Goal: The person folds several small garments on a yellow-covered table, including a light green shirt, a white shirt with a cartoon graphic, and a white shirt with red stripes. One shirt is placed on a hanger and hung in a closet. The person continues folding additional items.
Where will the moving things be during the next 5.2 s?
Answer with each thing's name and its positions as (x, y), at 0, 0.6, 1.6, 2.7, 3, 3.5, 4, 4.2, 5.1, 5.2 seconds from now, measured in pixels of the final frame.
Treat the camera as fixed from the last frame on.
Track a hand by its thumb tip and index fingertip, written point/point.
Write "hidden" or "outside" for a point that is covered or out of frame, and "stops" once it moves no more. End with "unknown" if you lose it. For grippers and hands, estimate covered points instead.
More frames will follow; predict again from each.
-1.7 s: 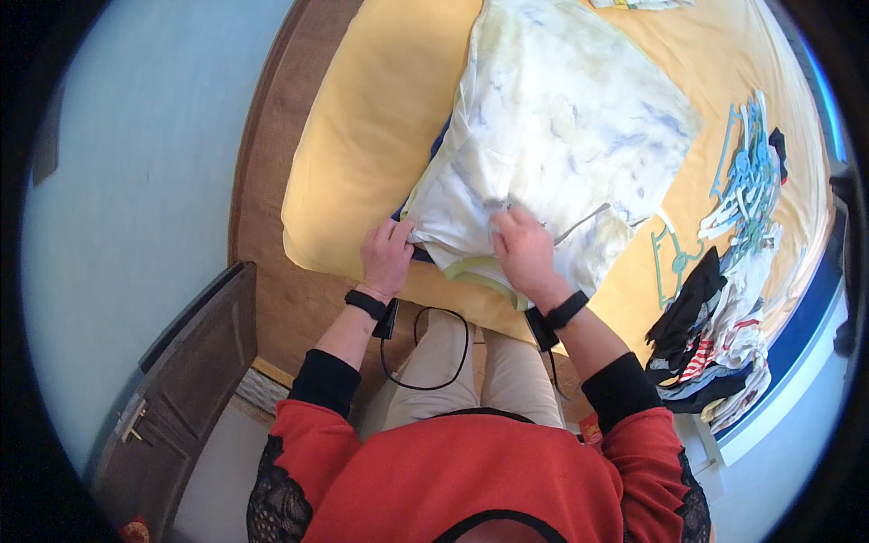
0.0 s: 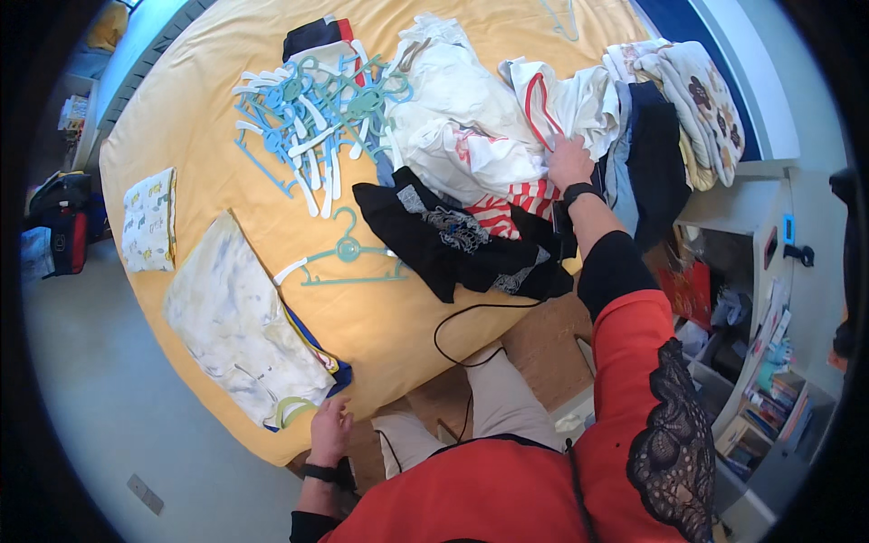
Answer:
white cartoon T-shirt with red collar: (568, 109) (646, 98) outside outside (504, 506) outside outside (554, 523) outside outside
left hand: (342, 421)/(339, 406) (389, 334)/(392, 313) outside/(390, 541) unknown
right hand: (559, 153)/(559, 145) (698, 50)/(686, 55) outside unknown

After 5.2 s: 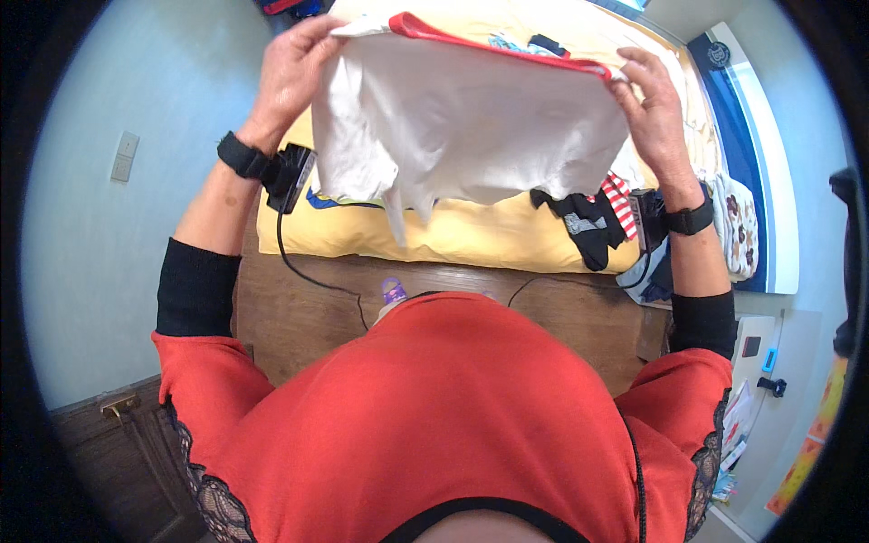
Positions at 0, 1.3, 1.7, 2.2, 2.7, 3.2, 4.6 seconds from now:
white cartoon T-shirt with red collar: (462, 119) (298, 64) (300, 121) (283, 128) (269, 226) (315, 125) (381, 121)
left hand: (336, 39)/(344, 27) (169, 21)/(180, 6) (188, 71)/(194, 70) (180, 86)/(186, 86) (171, 186)/(172, 187) (217, 106)/(217, 114) (318, 182)/(320, 180)
right hand: (612, 76)/(618, 73) (537, 2)/outside (497, 60)/(508, 50) (475, 120)/(478, 112) (428, 265)/(430, 263) (458, 70)/(464, 79) (461, 170)/(460, 167)

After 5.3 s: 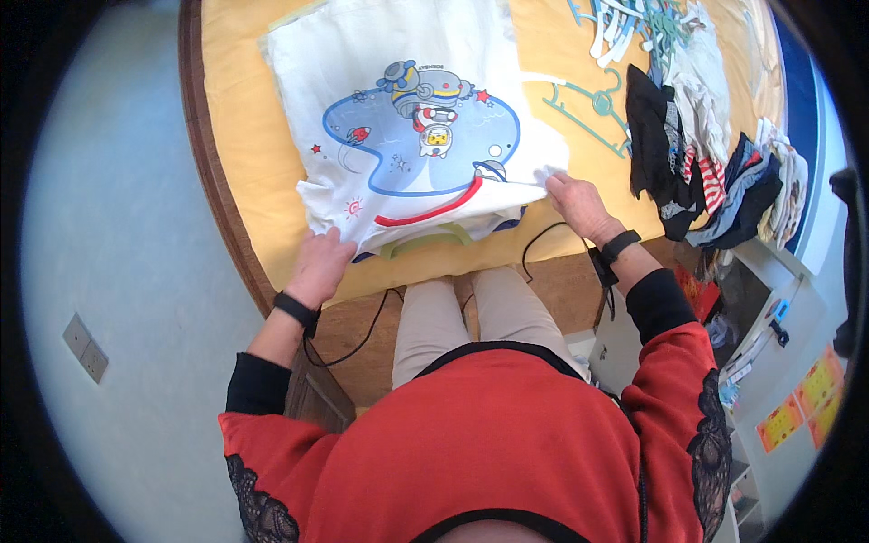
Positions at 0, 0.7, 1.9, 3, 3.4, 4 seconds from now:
white cartoon T-shirt with red collar: (414, 119) (413, 121) (428, 114) (402, 100) (406, 94) (401, 90)
left hand: (340, 259)/(345, 255) (378, 186)/(382, 182) (442, 43)/(439, 25) (288, 56)/(287, 45) (291, 54)/(293, 42) (273, 79)/(270, 71)
right hand: (554, 195)/(547, 181) (546, 139)/(551, 139) (568, 147)/(568, 144) outside outside (517, 8)/(518, 5)

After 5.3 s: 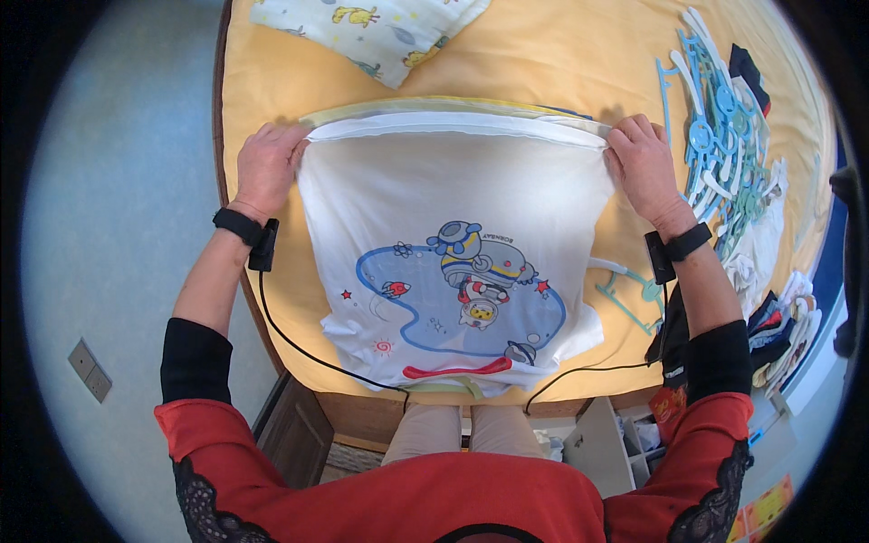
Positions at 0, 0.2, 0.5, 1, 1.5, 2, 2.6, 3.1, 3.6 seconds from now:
left hand: (305, 145)/(307, 135) (310, 154)/(317, 138) (330, 152)/(338, 142) (333, 151)/(344, 147) (337, 149)/(346, 150) (340, 147)/(345, 142) (341, 122)/(337, 117) (316, 124)/(325, 101) (469, 312)/(492, 305)
right hand: (612, 151)/(612, 142) (595, 151)/(598, 137) (561, 164)/(557, 148) (540, 159)/(530, 148) (540, 154)/(528, 136) (540, 143)/(534, 131) (556, 131)/(561, 111) (617, 128)/(626, 118) (591, 324)/(593, 321)

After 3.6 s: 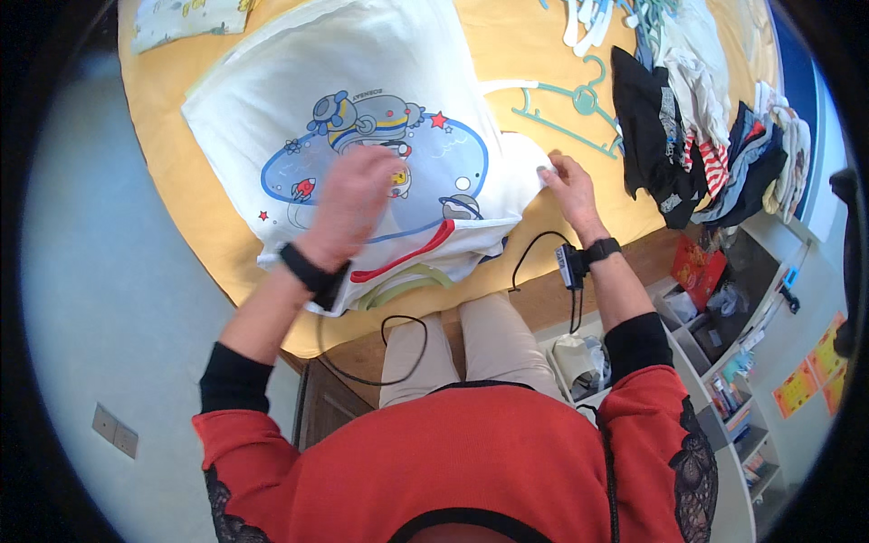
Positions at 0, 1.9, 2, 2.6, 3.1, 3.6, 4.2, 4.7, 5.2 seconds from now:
white cartoon T-shirt with red collar: (364, 136) (363, 177) (363, 177) (360, 159) (361, 168) stops
left hand: (377, 181)/(394, 162) (477, 282)/(483, 271) (476, 283)/(484, 272) (446, 192)/(449, 181) (466, 208)/(464, 196) (465, 223)/(470, 218) (460, 230)/(467, 223) (465, 225)/(459, 220) (482, 214)/(488, 222)
right hand: (543, 170)/(546, 167) (498, 200)/(493, 183) (494, 202)/(487, 184) (451, 225)/(444, 215) (506, 159)/(508, 142) (466, 125)/(459, 113) (474, 142)/(473, 135) (461, 149)/(461, 133) (459, 151)/(459, 136)

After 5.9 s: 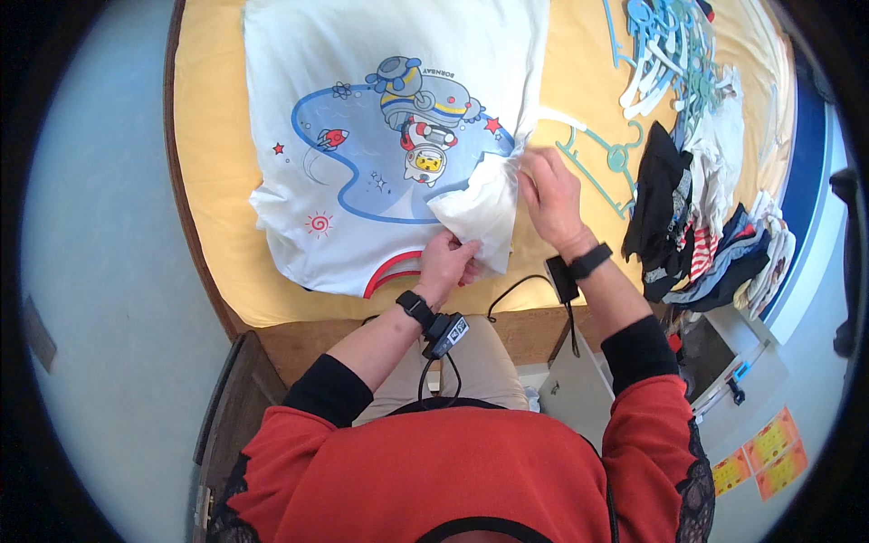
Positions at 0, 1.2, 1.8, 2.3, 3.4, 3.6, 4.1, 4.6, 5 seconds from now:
white cartoon T-shirt with red collar: (394, 143) (349, 134) (353, 133) (364, 135) (339, 156) (349, 147) (362, 135) (397, 124) (394, 112)
left hand: (475, 239)/(471, 241) (279, 246)/(284, 246) (293, 232)/(295, 234) (284, 234)/(285, 233) (260, 236)/(240, 229) (265, 244)/(247, 239) (315, 266)/(305, 259) (306, 278)/(305, 268) (320, 258)/(322, 236)
right hand: (515, 176)/(518, 164) (354, 200)/(346, 182) (277, 184)/(286, 171) (271, 163)/(278, 159) (253, 231)/(232, 222) (265, 231)/(252, 228) (334, 244)/(325, 242) (320, 226)/(304, 209) (309, 213)/(298, 194)

